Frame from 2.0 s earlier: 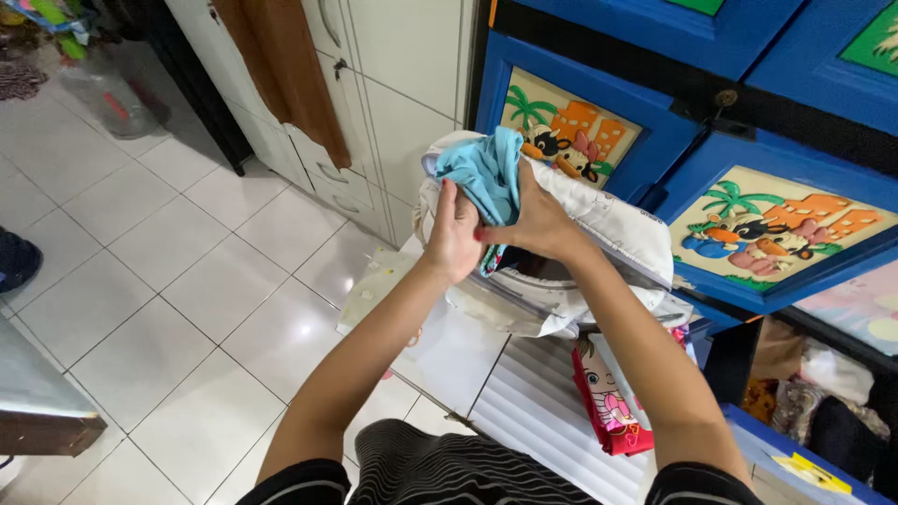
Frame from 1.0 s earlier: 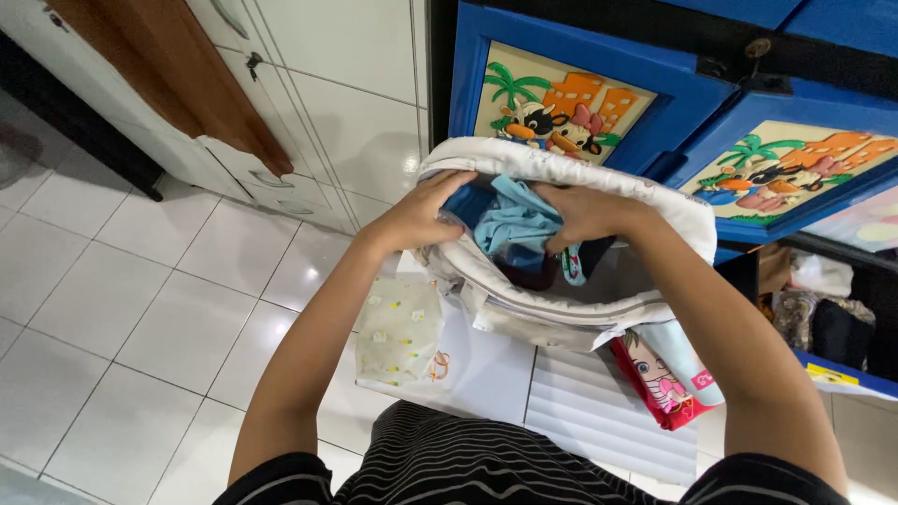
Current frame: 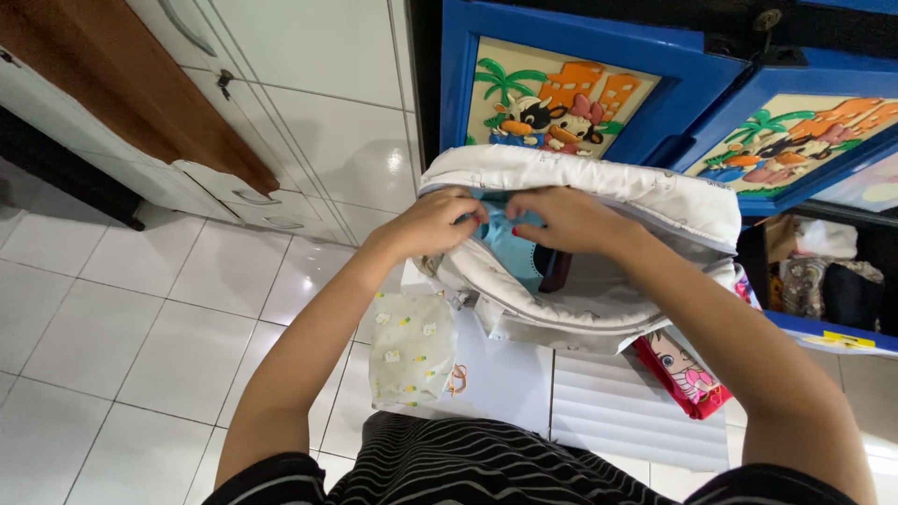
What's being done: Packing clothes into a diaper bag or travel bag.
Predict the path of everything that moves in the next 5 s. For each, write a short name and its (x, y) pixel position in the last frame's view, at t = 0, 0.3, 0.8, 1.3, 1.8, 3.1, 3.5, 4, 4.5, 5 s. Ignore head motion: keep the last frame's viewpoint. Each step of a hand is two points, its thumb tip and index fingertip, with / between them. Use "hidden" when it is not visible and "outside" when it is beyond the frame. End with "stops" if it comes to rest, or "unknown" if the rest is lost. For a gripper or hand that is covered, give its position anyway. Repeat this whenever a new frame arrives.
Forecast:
turquoise folded garment: (505, 241) (508, 249) (515, 265) (511, 260) (513, 258) (496, 218) stops
pale blue cartoon-print outfit: (744, 290) (744, 290) (744, 290) (744, 290) (744, 290) (744, 290) (744, 290) (744, 290) (826, 396) (769, 355)
left hand: (472, 226)/(482, 221) (474, 224)/(486, 218) (473, 233)/(489, 200) (474, 228)/(480, 204) (475, 224)/(483, 207) (569, 283)/(590, 240) (656, 320)/(686, 278) (763, 383)/(808, 348) (758, 407)/(780, 378) (712, 390)/(726, 355)
right hand: (519, 236)/(512, 217) (504, 251)/(497, 216) (500, 271)/(467, 216) (501, 264)/(477, 217) (513, 268)/(487, 221) (656, 314)/(636, 256) (754, 356)/(738, 294) (850, 403)/(841, 348) (838, 397)/(834, 357) (783, 366)/(790, 333)

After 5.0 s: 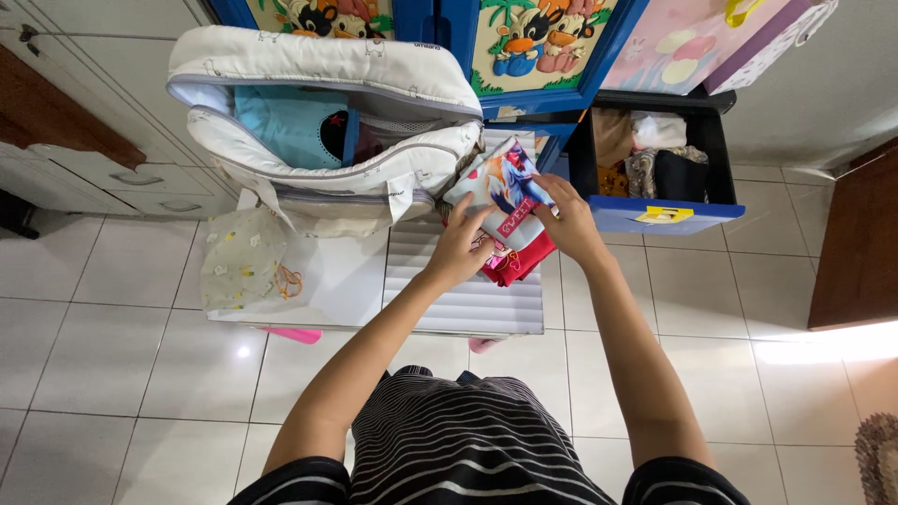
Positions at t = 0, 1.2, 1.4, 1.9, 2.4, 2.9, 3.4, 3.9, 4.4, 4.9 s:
pale blue cartoon-print outfit: (505, 189) (486, 197) (478, 199) (467, 227) (452, 248) (422, 272) (416, 276) (416, 267) (417, 263) (404, 263)
left hand: (491, 241)/(494, 207) (485, 229)/(453, 192) (467, 230)/(450, 200) (431, 244)/(441, 240) (399, 256)/(409, 254) (368, 258)/(377, 273) (368, 278)/(370, 246) (411, 310)/(413, 282) (414, 303)/(411, 291) (393, 296)/(393, 290)
right hand: (537, 206)/(534, 175) (497, 232)/(496, 216) (477, 253)/(477, 237) (502, 215)/(529, 175) (487, 237)/(488, 222) (446, 279)/(451, 265) (447, 292)/(453, 287) (460, 295)/(471, 288) (433, 309)/(425, 309) (451, 280)/(418, 275)

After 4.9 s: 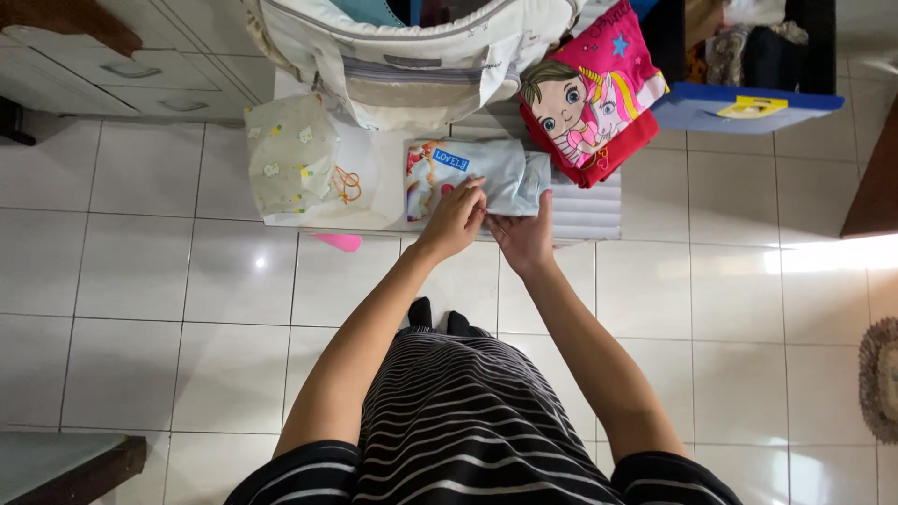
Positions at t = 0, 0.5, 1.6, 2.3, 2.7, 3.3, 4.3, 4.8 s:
pale blue cartoon-print outfit: (477, 175) (474, 169) (407, 174) (433, 185) (432, 184) (410, 179) (481, 177) (493, 186)
left hand: (480, 211)/(481, 203) (459, 185)/(454, 155) (363, 169)/(346, 132) (403, 210)/(401, 174) (376, 204)/(374, 170) (396, 193)/(382, 168) (468, 193)/(473, 173) (459, 200)/(440, 163)
right hand: (546, 191)/(505, 186) (489, 179)/(480, 172) (382, 181)/(376, 155) (434, 207)/(450, 172) (392, 216)/(404, 177) (410, 187)/(413, 164) (507, 189)/(503, 173) (528, 189)/(530, 181)

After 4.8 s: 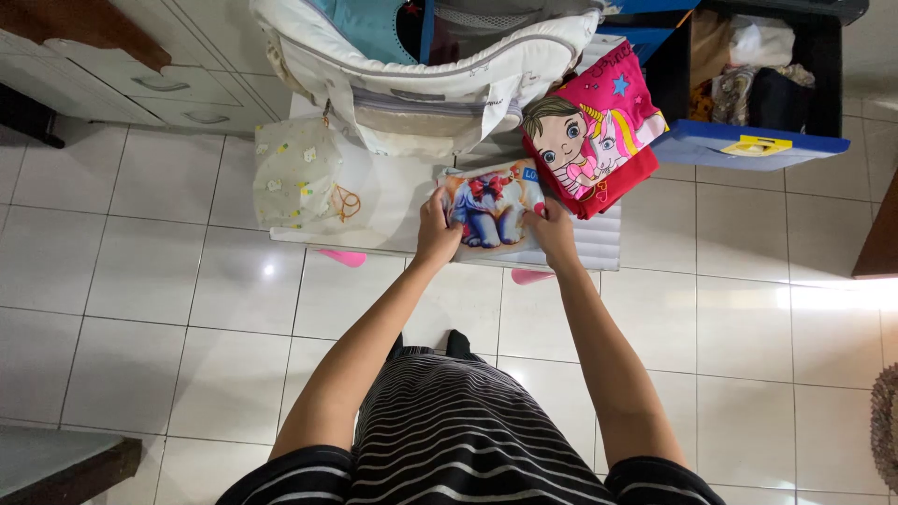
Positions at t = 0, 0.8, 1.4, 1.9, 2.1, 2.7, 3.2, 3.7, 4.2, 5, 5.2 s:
pale blue cartoon-print outfit: (491, 210) (487, 218) (484, 220) (481, 221) (479, 221) (486, 217) (496, 206) (510, 196) (528, 175) (466, 55) (448, 25)
left hand: (458, 222)/(440, 186) (457, 221)/(458, 210) (457, 222)/(458, 212) (455, 231)/(454, 205) (458, 232)/(459, 201) (462, 222)/(478, 194) (460, 206)/(470, 179) (467, 179)/(485, 171) (473, 159)/(486, 144) (400, 48)/(399, 5) (378, 20)/outside
right hand: (525, 215)/(528, 207) (520, 229)/(513, 224) (521, 223)/(516, 221) (523, 219)/(505, 224) (519, 218)/(498, 226) (514, 226)/(493, 210) (529, 212)/(512, 205) (556, 191)/(531, 187) (574, 165)/(555, 158) (524, 35)/(498, 28) outside

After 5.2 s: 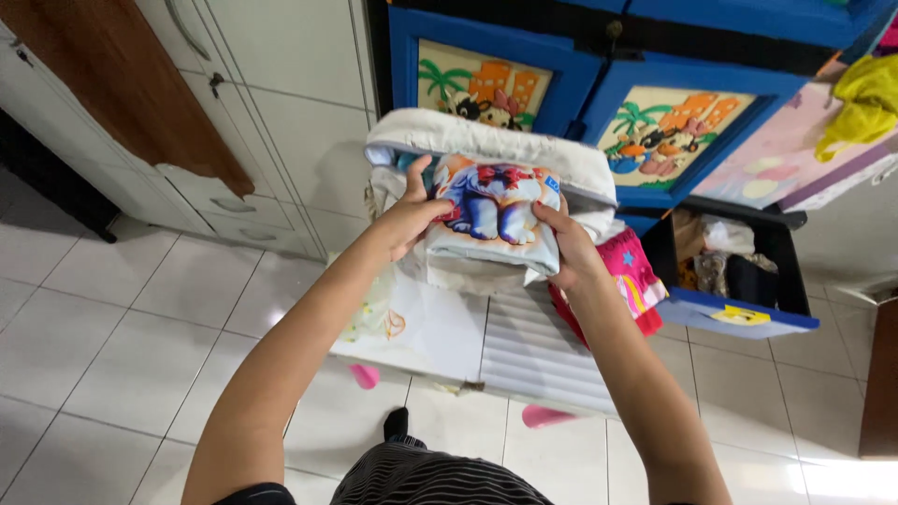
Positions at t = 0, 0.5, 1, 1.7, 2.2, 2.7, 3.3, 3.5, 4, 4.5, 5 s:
pale blue cartoon-print outfit: (497, 213) (488, 202) (484, 184) (463, 206) (447, 213) (464, 204) (462, 216) (459, 221) (459, 223) (454, 218) (446, 209)
left hand: (451, 206)/(431, 158) (441, 184)/(454, 171) (437, 172)/(449, 150) (420, 187)/(434, 153) (415, 187)/(432, 156) (413, 189)/(427, 159) (422, 209)/(444, 194) (424, 223)/(445, 183) (428, 228)/(443, 190) (436, 208)/(447, 188) (427, 208)/(434, 180)
right hand: (535, 205)/(535, 181) (519, 182)/(536, 163) (501, 162)/(504, 147) (466, 196)/(483, 184) (443, 194)/(425, 170) (444, 221)/(415, 201) (444, 235)/(436, 193) (460, 247)/(444, 196) (470, 252)/(450, 203) (456, 228)/(445, 193) (460, 213)/(445, 179)

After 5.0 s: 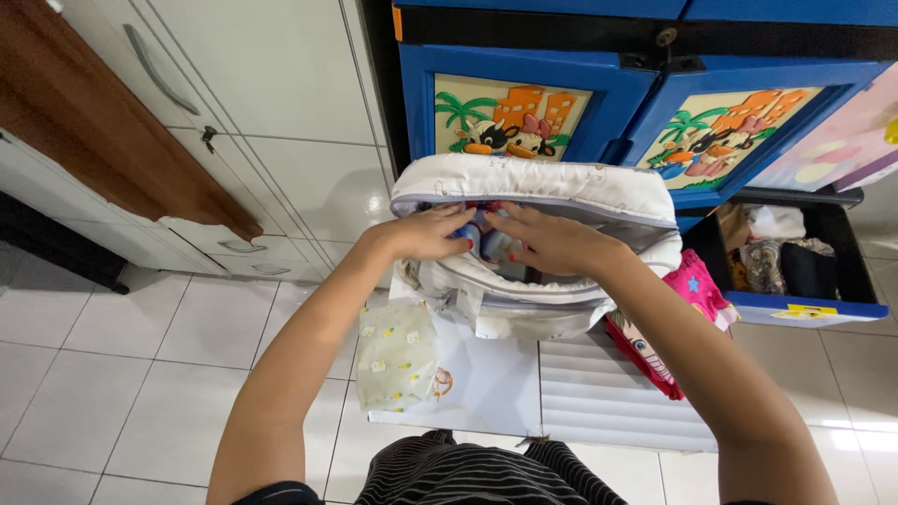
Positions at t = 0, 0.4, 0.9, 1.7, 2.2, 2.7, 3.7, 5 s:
pale blue cartoon-print outfit: (480, 234) (482, 229) (481, 215) stops
pink girl-and-unicorn print outfit: (673, 317) (673, 317) (673, 317) (673, 317) (679, 322) (663, 301) (655, 302) (642, 307)
left hand: (468, 248)/(468, 209) (478, 255)/(483, 212) (523, 284)/(535, 232) (668, 357)/(687, 317) (679, 383)/(694, 347) (661, 358)/(672, 325) (659, 316)/(656, 276) (683, 317)/(654, 285)
right hand: (512, 255)/(488, 216) (548, 267)/(515, 221) (618, 300)/(591, 250) (771, 373)/(760, 327) (763, 395)/(756, 355) (717, 374)/(707, 348) (718, 354)/(710, 339) (715, 336)/(702, 321)

